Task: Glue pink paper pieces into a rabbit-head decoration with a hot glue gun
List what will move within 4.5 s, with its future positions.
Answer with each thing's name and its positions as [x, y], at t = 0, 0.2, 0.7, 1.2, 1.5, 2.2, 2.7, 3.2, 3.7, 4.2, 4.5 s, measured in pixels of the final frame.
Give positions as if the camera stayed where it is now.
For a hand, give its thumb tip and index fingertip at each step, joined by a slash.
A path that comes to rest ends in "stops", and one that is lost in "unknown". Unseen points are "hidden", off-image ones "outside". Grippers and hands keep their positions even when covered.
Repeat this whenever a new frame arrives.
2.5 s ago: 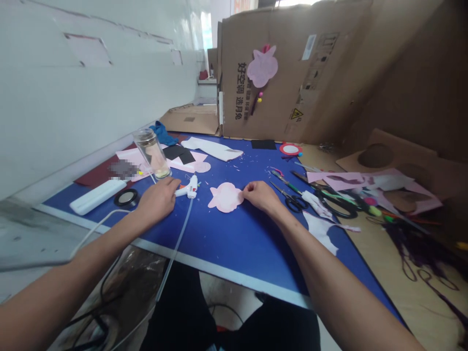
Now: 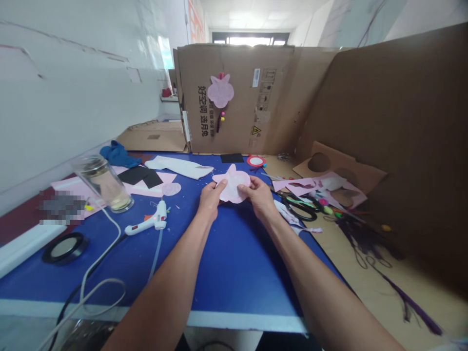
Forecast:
pink paper rabbit-head cutout: [233, 185] [233, 189] [236, 195] [236, 197] [235, 196] [233, 196] [234, 198] [235, 201] stops
left hand: [230, 179]/[226, 184] [232, 181]/[228, 185] [238, 185]/[233, 186] [238, 187]/[234, 188] [235, 186]/[232, 187] [237, 186]/[231, 185] [238, 188]/[232, 187] [240, 188]/[233, 191] stops

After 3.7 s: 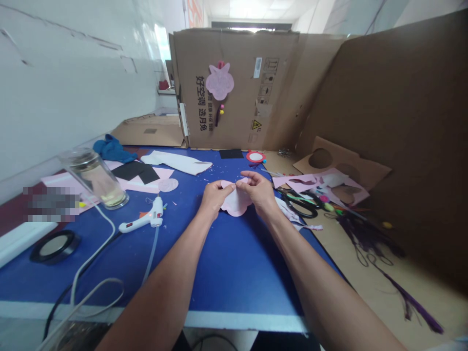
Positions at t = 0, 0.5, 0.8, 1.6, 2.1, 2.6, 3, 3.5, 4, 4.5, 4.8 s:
pink paper rabbit-head cutout: [235, 199] [236, 200] [236, 200] [235, 199] [234, 194] [234, 193] [237, 191] [240, 187] stops
left hand: [238, 185]/[234, 187] [237, 185]/[233, 188] [237, 185]/[233, 187] [233, 177]/[230, 188] [231, 178]/[223, 188] [234, 181]/[226, 189] [237, 182]/[228, 189] [238, 181]/[228, 190] [242, 185]/[237, 187] stops
right hand: [235, 182]/[240, 174] [238, 180]/[242, 174] [240, 177]/[243, 174] [235, 183]/[240, 175] [238, 179]/[239, 177] [236, 183]/[239, 177] [238, 182]/[243, 175] [243, 178]/[247, 172] stops

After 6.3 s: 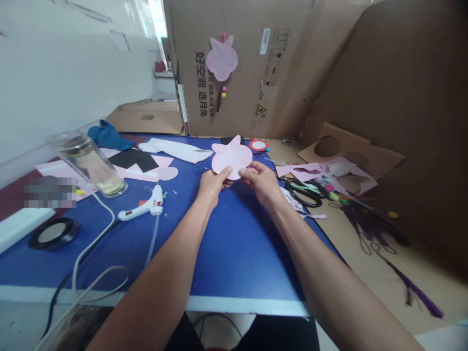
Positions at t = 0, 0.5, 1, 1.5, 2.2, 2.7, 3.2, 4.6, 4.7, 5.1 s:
left hand: [236, 166]/[230, 169] [236, 165]/[229, 169] [234, 163]/[227, 173] [235, 164]/[229, 170] [231, 162]/[227, 168] [229, 161]/[226, 166] [227, 161]/[225, 165] [234, 162]/[228, 168] [234, 162]/[228, 167] [237, 164]/[229, 173]

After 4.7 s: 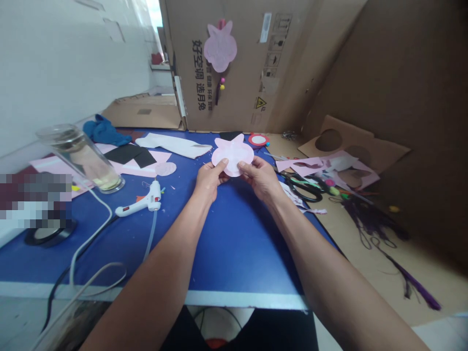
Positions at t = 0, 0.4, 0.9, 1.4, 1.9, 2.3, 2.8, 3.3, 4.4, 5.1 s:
pink paper rabbit-head cutout: [233, 156] [235, 155] [235, 154] [236, 154] [234, 154] [233, 155] [233, 155] [229, 161] [232, 167] [231, 170]
left hand: [232, 156]/[227, 162] [236, 159]/[228, 168] [235, 159]/[228, 167] [229, 153]/[224, 165] [232, 156]/[228, 162] [235, 158]/[228, 163] [232, 157]/[228, 161] [217, 152]/[216, 155] [223, 154]/[219, 164] [228, 157]/[221, 168]
right hand: [237, 163]/[242, 158] [239, 162]/[244, 157] [239, 161]/[246, 157] [240, 161]/[246, 157] [238, 162]/[245, 157] [236, 163]/[242, 159] [236, 164]/[242, 158] [231, 171]/[237, 162] [237, 166]/[241, 157] [235, 167]/[239, 158]

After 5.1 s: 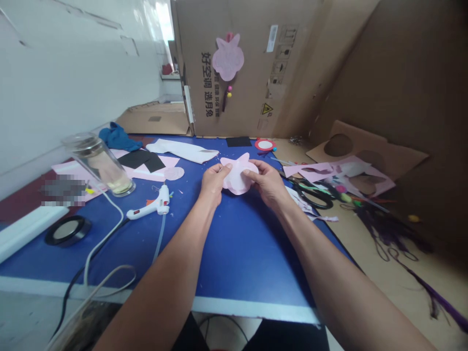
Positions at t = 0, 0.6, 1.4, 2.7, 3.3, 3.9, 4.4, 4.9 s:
pink paper rabbit-head cutout: [238, 175] [241, 178] [243, 176] [119, 159] [123, 170] [177, 201] [182, 203] [161, 192]
white hot glue gun: [159, 204] [159, 204] [159, 204] [169, 207] [201, 206] [206, 211] [212, 200] [214, 195]
left hand: [235, 162]/[229, 172] [243, 167]/[233, 175] [245, 162]/[238, 170] [90, 140]/[96, 152] [97, 156]/[103, 166] [170, 186]/[170, 196] [171, 188]/[172, 197] [144, 181]/[146, 185]
right hand: [242, 172]/[246, 163] [244, 170]/[249, 162] [249, 164]/[252, 161] [166, 213]/[168, 217] [209, 206]/[203, 201] [204, 209]/[212, 203] [205, 213]/[206, 205] [193, 201]/[197, 201]

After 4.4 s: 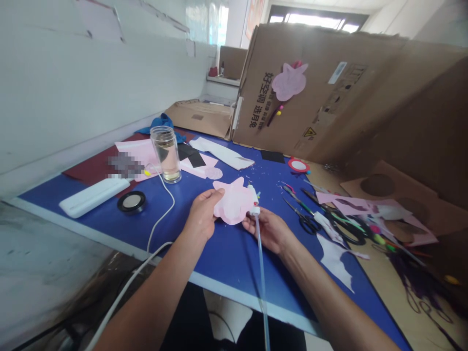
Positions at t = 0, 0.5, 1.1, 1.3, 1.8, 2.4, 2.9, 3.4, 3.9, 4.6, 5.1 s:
pink paper rabbit-head cutout: [234, 202] [222, 189] [216, 203] [215, 215] [216, 219] [212, 222] [215, 226] [216, 229] stops
white hot glue gun: [253, 205] [263, 202] [272, 196] [271, 196] [251, 189] [245, 187] [242, 187] stops
left hand: [230, 188]/[223, 195] [213, 177]/[209, 179] [214, 188]/[210, 196] [216, 201]/[211, 208] [218, 201]/[212, 208] [218, 200]/[212, 207] [216, 202]/[214, 212] [202, 214]/[209, 212] [205, 218]/[210, 218] [205, 219]/[211, 220] [206, 219]/[208, 223]
right hand: [245, 215]/[246, 208] [247, 204]/[243, 203] [259, 204]/[253, 199] [259, 206]/[253, 200] [243, 195]/[234, 196] [240, 193]/[233, 192] [237, 192]/[230, 192] [231, 196]/[225, 195] stops

